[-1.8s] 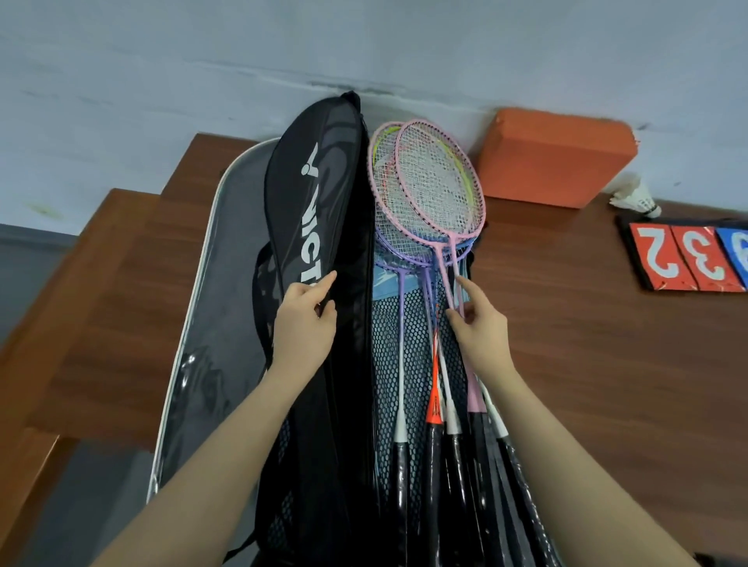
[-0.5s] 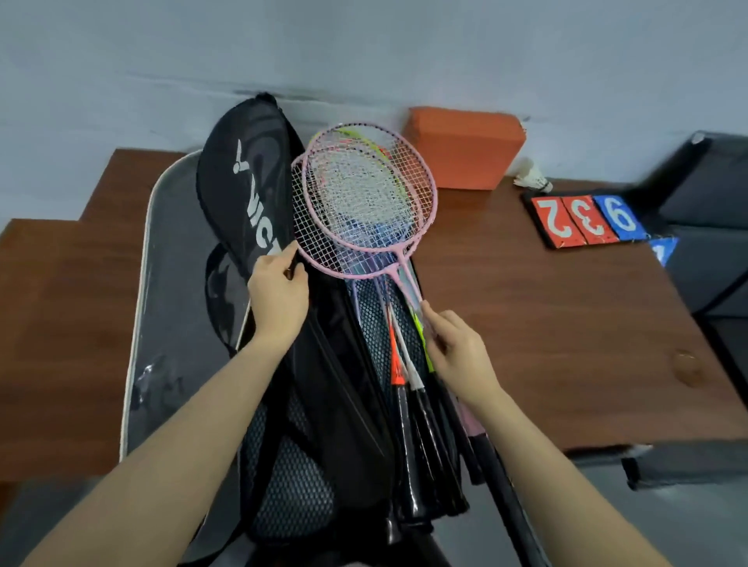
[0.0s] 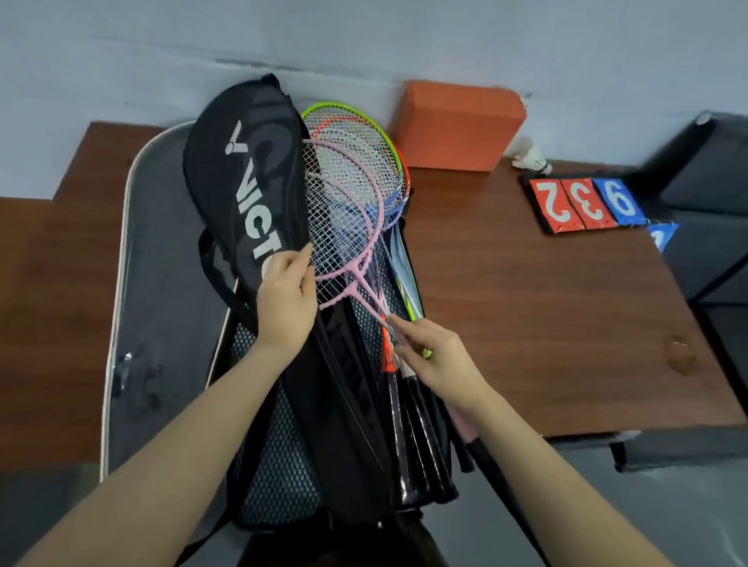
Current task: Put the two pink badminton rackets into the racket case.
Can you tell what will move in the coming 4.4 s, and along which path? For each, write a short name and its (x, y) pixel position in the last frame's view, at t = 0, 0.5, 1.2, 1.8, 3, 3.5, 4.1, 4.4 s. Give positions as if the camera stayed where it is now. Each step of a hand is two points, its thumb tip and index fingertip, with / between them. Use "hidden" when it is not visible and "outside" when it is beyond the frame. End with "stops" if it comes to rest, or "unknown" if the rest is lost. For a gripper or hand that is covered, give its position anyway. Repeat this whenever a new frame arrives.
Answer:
pair of pink badminton rackets: (376, 309) (329, 279) (250, 287) (264, 317) (230, 356) (209, 379) (210, 409) (189, 398)
black Victor racket case: (298, 310) (292, 309) (190, 293) (221, 325) (191, 369) (169, 383) (166, 384) (155, 384)
left hand: (309, 268)/(306, 241) (289, 294)/(289, 267) (214, 292)/(216, 271) (287, 415)/(246, 365) (213, 483)/(202, 446) (222, 490)/(205, 443) (214, 474)/(202, 437) (184, 463)/(169, 427)
right hand: (397, 344)/(388, 313) (333, 302)/(330, 279) (268, 307)/(265, 291) (341, 399)/(338, 377) (303, 437)/(297, 438) (268, 462)/(267, 442) (253, 477)/(242, 444) (244, 544)/(236, 463)

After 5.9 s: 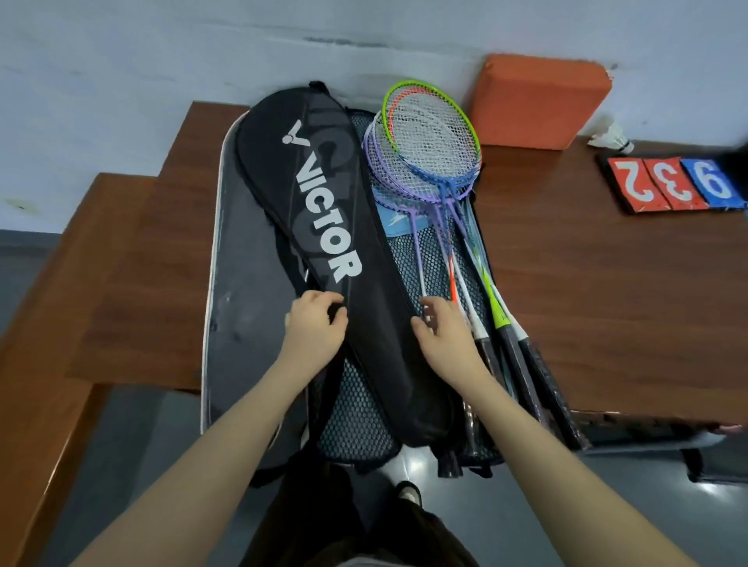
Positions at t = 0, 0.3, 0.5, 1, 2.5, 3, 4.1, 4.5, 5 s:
black Victor racket case: (344, 263) (337, 253) (337, 254) (312, 254) (225, 275) (189, 272) (182, 266) (195, 278) (217, 285)
left hand: (341, 308)/(341, 297) (308, 248)/(293, 231) (314, 238)/(289, 216) (274, 229)/(241, 196) (192, 122)/(200, 102) (168, 105)/(177, 102) (150, 82)/(161, 86) (171, 82)/(188, 85) (182, 81)/(196, 87)
right hand: (413, 318)/(419, 300) (365, 245)/(376, 226) (363, 227)/(374, 207) (342, 229)/(346, 205) (213, 157)/(214, 144) (171, 152)/(155, 131) (183, 88)/(189, 95) (208, 95)/(205, 94) (225, 105)/(225, 107)

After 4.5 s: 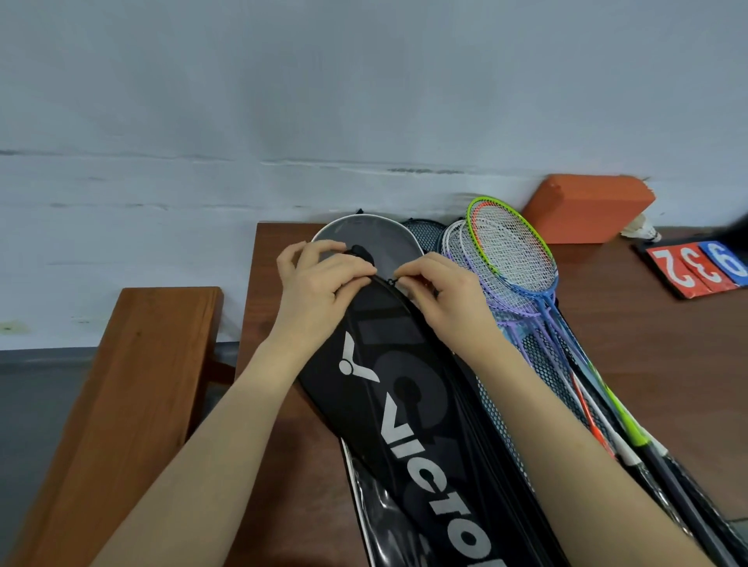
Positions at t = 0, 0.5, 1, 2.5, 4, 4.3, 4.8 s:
black Victor racket case: (450, 497) (454, 491) (448, 471) (431, 455) (402, 435) (400, 446) (421, 488)
left hand: (367, 269)/(374, 265) (362, 260)/(365, 259) (372, 263)/(377, 259) (363, 282)/(367, 278) (414, 387)/(416, 384) (405, 388)/(408, 384) (477, 480)/(477, 470)
right hand: (403, 278)/(395, 275) (406, 279)/(398, 277) (395, 257)/(388, 260) (447, 360)/(438, 361) (475, 423)/(465, 422) (508, 460)/(497, 459) (509, 484)/(497, 485)

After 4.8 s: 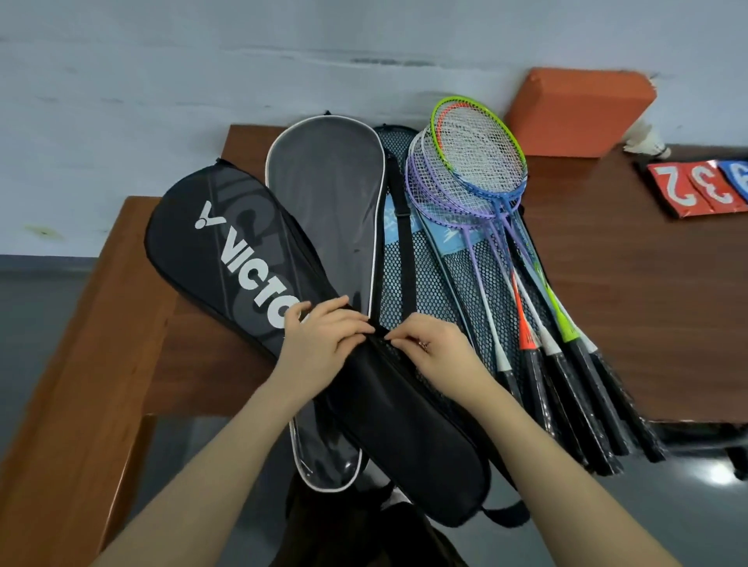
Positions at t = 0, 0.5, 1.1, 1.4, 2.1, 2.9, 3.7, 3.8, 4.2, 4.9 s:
black Victor racket case: (310, 333) (314, 330) (312, 334) (319, 314) (305, 314) (295, 334) (228, 287) (219, 285) stops
left hand: (364, 333)/(373, 331) (398, 357)/(402, 349) (411, 357)/(416, 356) (418, 320)/(425, 321) (384, 353)/(374, 331) (304, 359)/(255, 341) (201, 294)/(187, 263) (193, 296)/(177, 267) (229, 316)/(218, 286) (238, 314)/(244, 297)
right hand: (395, 340)/(384, 340) (454, 381)/(444, 383) (487, 396)/(478, 393) (519, 384)/(510, 378) (444, 367)/(440, 338) (342, 344)/(332, 306) (245, 307)/(256, 273) (230, 308)/(244, 274) (270, 318)/(279, 301) (255, 337)/(259, 330)

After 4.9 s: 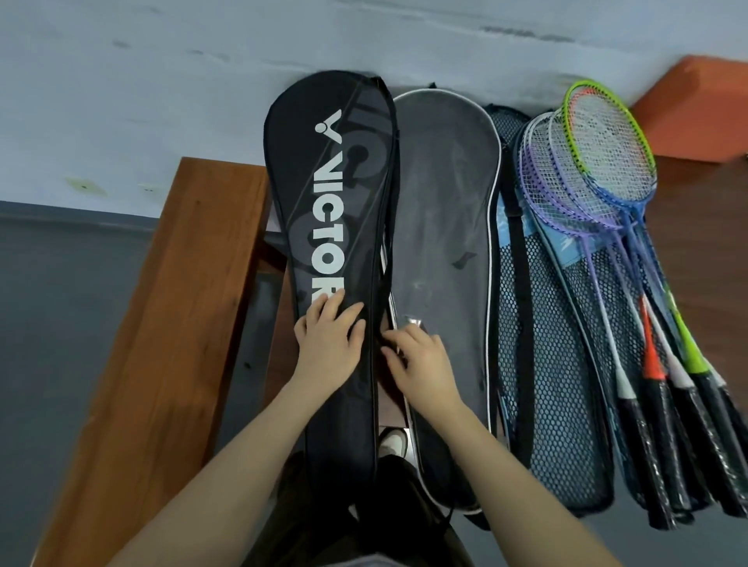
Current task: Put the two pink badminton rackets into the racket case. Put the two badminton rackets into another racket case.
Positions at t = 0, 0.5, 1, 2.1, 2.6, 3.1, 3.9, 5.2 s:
clear-front racket case with white piping: (442, 292) (440, 292) (452, 295) (558, 308) (605, 306) (597, 290) (591, 278) (578, 275)
left hand: (360, 318)/(360, 298) (380, 348)/(378, 304) (383, 341)/(375, 303) (623, 229)/(596, 200) (611, 267)/(622, 232) (584, 280)/(597, 222) (597, 237)/(606, 202) (590, 230)/(589, 201)
right hand: (383, 347)/(381, 337) (473, 333)/(504, 309) (489, 306)/(511, 266) (616, 305)/(620, 278) (650, 295)/(646, 275) (658, 269)/(650, 248) (664, 270)/(665, 254) (632, 253)/(634, 228)

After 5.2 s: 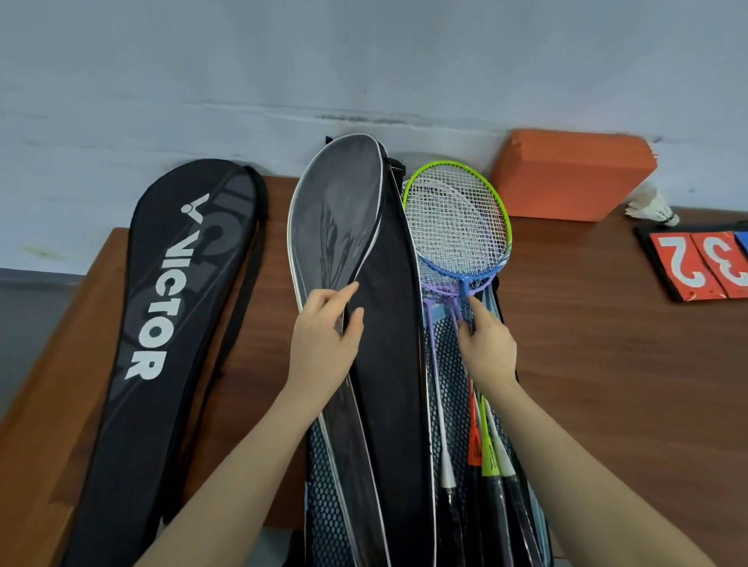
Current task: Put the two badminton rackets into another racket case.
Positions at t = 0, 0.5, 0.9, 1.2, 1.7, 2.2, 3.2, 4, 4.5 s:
clear-front racket case with white piping: (368, 351) (367, 361) (375, 369) (382, 377) (404, 411) (345, 367) (350, 398) (353, 427) (329, 446)
pair of green and orange badminton rackets: (471, 333) (493, 338) (539, 372) (522, 427) (450, 405) (378, 325) (391, 360) (377, 377) (344, 382)
left hand: (359, 308)/(357, 279) (351, 310)/(351, 280) (380, 291)/(382, 264) (396, 300)/(396, 273) (400, 354)/(403, 326) (334, 337)/(342, 314) (406, 510)/(375, 460) (405, 522)/(397, 487) (377, 505)/(364, 476)
right hand: (465, 320)/(470, 294) (484, 330)/(496, 296) (539, 381)/(536, 341) (523, 438)/(510, 399) (443, 409)/(442, 372) (364, 324)/(368, 296) (472, 506)/(474, 451) (456, 553)/(456, 487) (419, 548)/(406, 504)

